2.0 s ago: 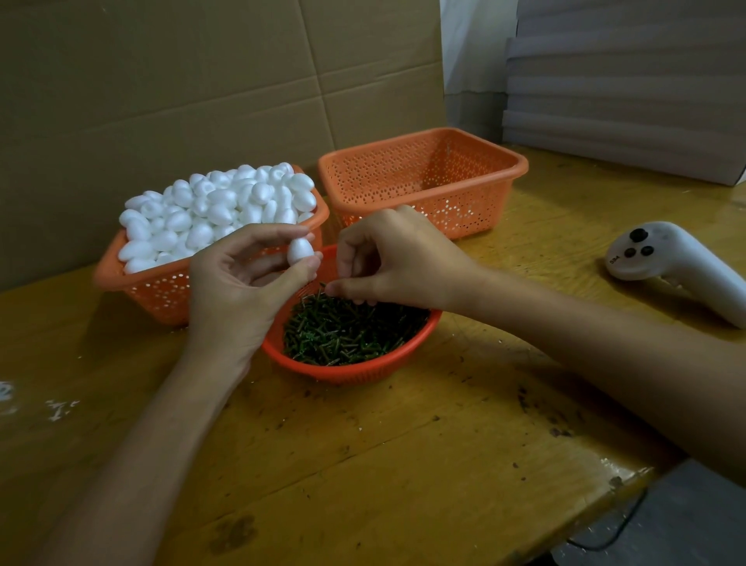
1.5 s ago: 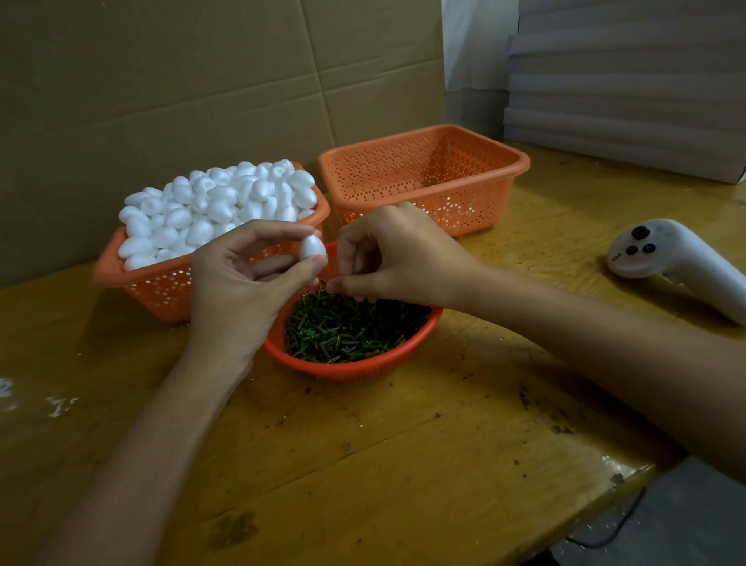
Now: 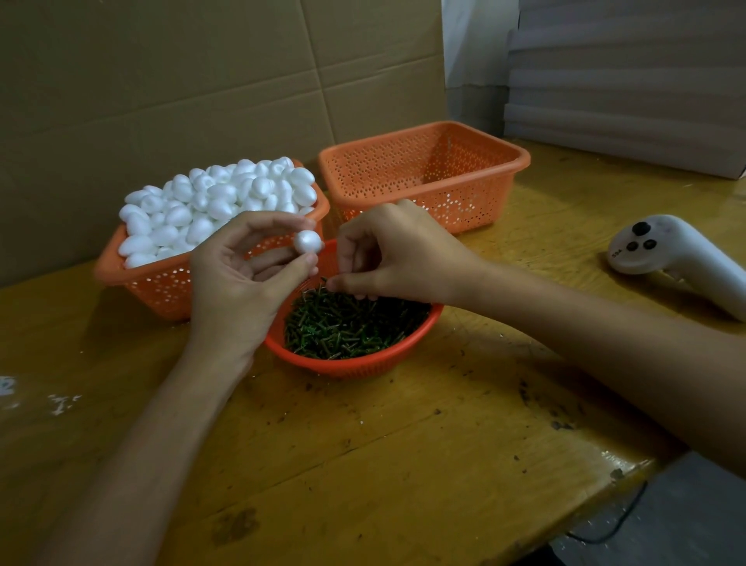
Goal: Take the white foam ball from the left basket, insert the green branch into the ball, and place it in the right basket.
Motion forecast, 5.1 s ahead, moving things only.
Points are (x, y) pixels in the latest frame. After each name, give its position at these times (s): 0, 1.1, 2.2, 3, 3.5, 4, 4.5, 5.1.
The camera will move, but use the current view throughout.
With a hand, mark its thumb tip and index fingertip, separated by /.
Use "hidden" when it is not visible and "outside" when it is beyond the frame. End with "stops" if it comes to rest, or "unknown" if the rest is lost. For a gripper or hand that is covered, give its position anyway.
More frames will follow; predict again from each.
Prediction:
left hand: (319, 261)/(302, 224) (329, 262)/(300, 223) (316, 251)/(308, 232) (315, 245)/(312, 215) (310, 248)/(313, 228) (325, 256)/(313, 233) (330, 268)/(320, 233) (330, 270)/(313, 241)
right hand: (330, 283)/(353, 279) (333, 327)/(333, 317) (350, 315)/(337, 318) (341, 300)/(337, 299) (354, 304)/(346, 292) stops

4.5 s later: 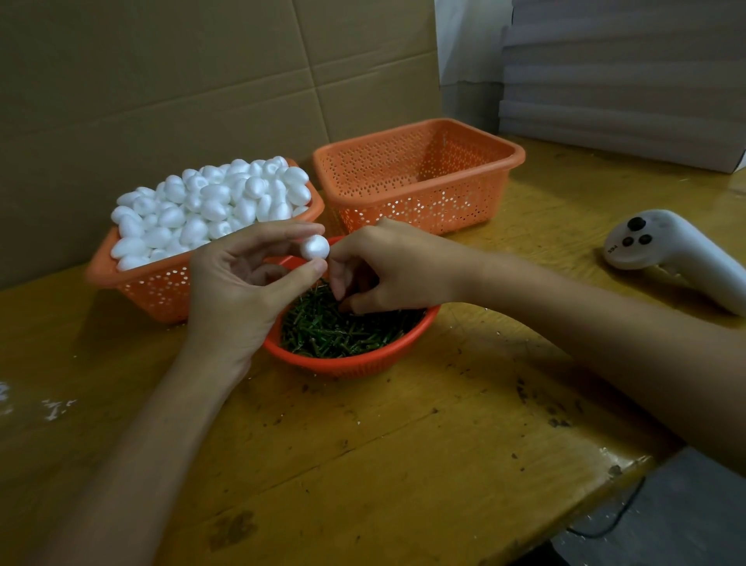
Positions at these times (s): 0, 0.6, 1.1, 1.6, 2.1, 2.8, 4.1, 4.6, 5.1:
white foam ball: (315, 247) (309, 251) (305, 249) (302, 248) (301, 243) (298, 243) (312, 249) stops
left hand: (325, 268)/(314, 232) (325, 270)/(308, 241) (322, 260)/(306, 236) (319, 260)/(297, 240) (310, 251)/(295, 229) (308, 255)/(287, 235) (320, 269)/(292, 226) (321, 271)/(303, 210) (320, 267)/(315, 227)
right hand: (348, 306)/(338, 291) (349, 306)/(339, 295) (349, 306)/(339, 295) (341, 301)/(330, 279) (342, 286)/(335, 278) (338, 285)/(339, 269) (338, 291)/(338, 274) (340, 297)/(340, 279) (341, 298)/(340, 282)

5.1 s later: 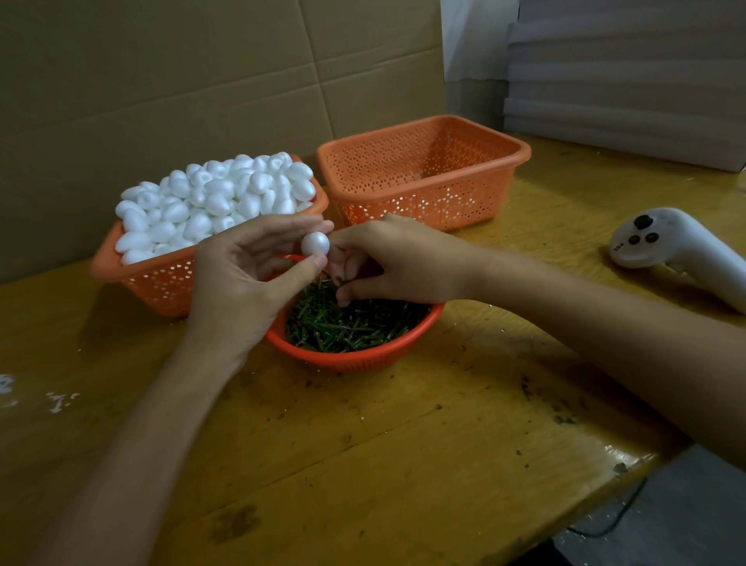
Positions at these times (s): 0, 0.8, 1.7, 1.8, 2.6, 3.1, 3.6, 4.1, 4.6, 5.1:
white foam ball: (315, 244) (306, 238) (295, 232) (293, 231) (300, 234) (302, 236) (306, 239) (318, 245) (324, 249) (324, 247)
short green branch: (335, 284) (329, 245) (326, 222) (325, 223) (325, 238) (325, 242) (327, 245) hidden hidden hidden
left hand: (325, 263)/(319, 222) (300, 233)/(287, 225) (290, 230)/(274, 205) (289, 228)/(273, 205) (306, 241)/(283, 213) (306, 240)/(292, 216) (310, 242)/(296, 220) (320, 251)/(304, 218) (327, 256)/(313, 231) (325, 256)/(312, 229)
right hand: (345, 294)/(344, 277) (325, 260)/(335, 261) (343, 230)/(347, 221) (341, 230)/(345, 221) (339, 244)/(336, 244) (337, 247)/(340, 246) (334, 249)/(336, 251) (331, 274)/(339, 276) stops

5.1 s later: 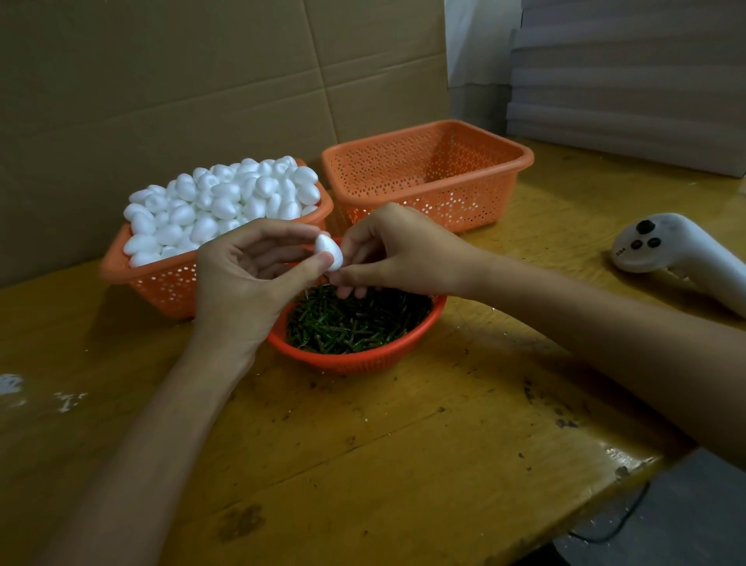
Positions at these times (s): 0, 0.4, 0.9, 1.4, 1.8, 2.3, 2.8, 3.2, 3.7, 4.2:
white foam ball: (329, 251) (327, 250) (326, 246) (322, 244) (323, 243) (323, 242) (314, 247) (321, 200) (420, 156) hidden
left hand: (330, 259)/(317, 233) (330, 255)/(315, 233) (324, 259)/(312, 227) (331, 257)/(312, 226) (331, 254)/(310, 226) (331, 255)/(309, 213) (315, 254)/(321, 228) (304, 235)/(284, 182) (233, 242)/(226, 246) (228, 231)/(210, 280)
right hand: (336, 279)/(343, 280) (337, 277)/(341, 278) (338, 273)/(339, 277) (338, 265)/(340, 271) (336, 268)/(341, 272) (338, 266)/(339, 272) (335, 266)/(335, 271) (341, 225)/(343, 234) (422, 154)/(454, 181) (417, 155)/(451, 180)

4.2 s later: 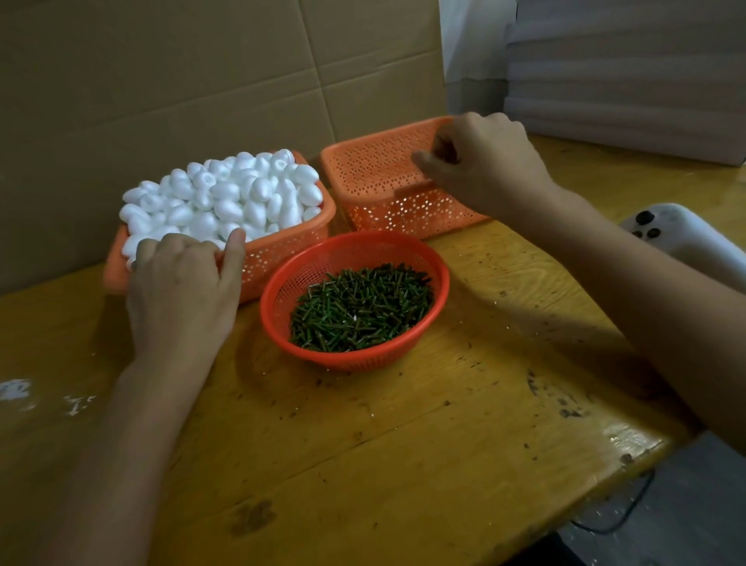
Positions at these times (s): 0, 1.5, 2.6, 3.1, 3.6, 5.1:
white foam ball: hidden hidden (321, 249) (326, 245) (312, 239) (304, 235)
short green branch: hidden hidden hidden (361, 308) (333, 256) (333, 278)
left hand: (231, 232)/(213, 281) (230, 233)/(203, 226) (340, 263)/(318, 239) (335, 258)/(322, 224) (314, 247)/(307, 222) (313, 242)/(300, 223)
right hand: (416, 152)/(450, 176) (349, 244)/(361, 246) (367, 306)/(348, 303) (359, 290)/(355, 292) (348, 258)/(348, 258) (345, 273)/(348, 272)

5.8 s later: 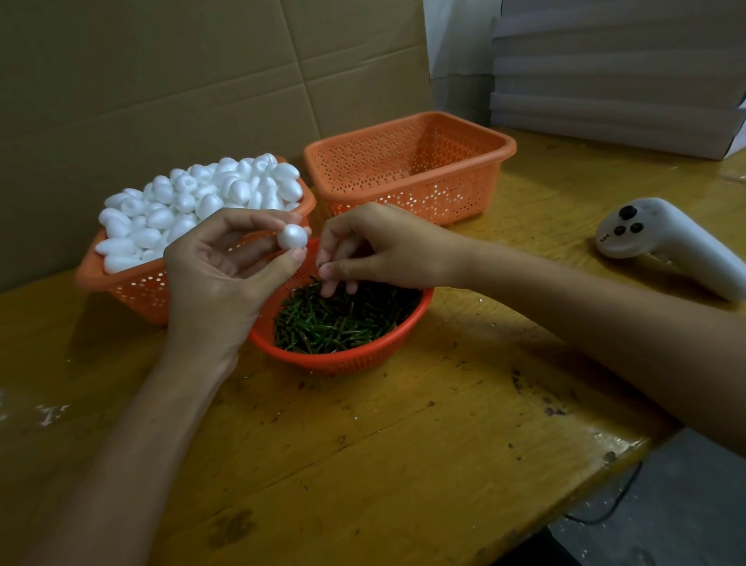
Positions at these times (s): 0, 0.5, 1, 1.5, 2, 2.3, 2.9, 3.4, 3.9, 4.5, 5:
white foam ball: (293, 237) (294, 241) (300, 246) (305, 248) (309, 249) (309, 247) (294, 241) (287, 243) (290, 230) stops
short green branch: (316, 279) (316, 278) hidden hidden hidden hidden hidden hidden (317, 279) (315, 255) (321, 241)
left hand: (305, 254)/(283, 227) (310, 260)/(273, 222) (316, 267)/(297, 237) (322, 267)/(294, 229) (325, 266)/(303, 238) (320, 261)/(300, 236) (299, 248)/(299, 223) (310, 260)/(299, 231) (301, 238)/(297, 210) (286, 231)/(286, 209) (288, 233)/(282, 211)
right hand: (328, 273)/(331, 272) (327, 274)/(330, 273) (326, 275)/(331, 272) (327, 277)/(332, 274) (328, 276)/(334, 273) (326, 277)/(331, 275) (326, 277)/(331, 275) (327, 276)/(333, 272) (329, 277)/(333, 276) (326, 261)/(329, 255) (338, 248)/(334, 235)

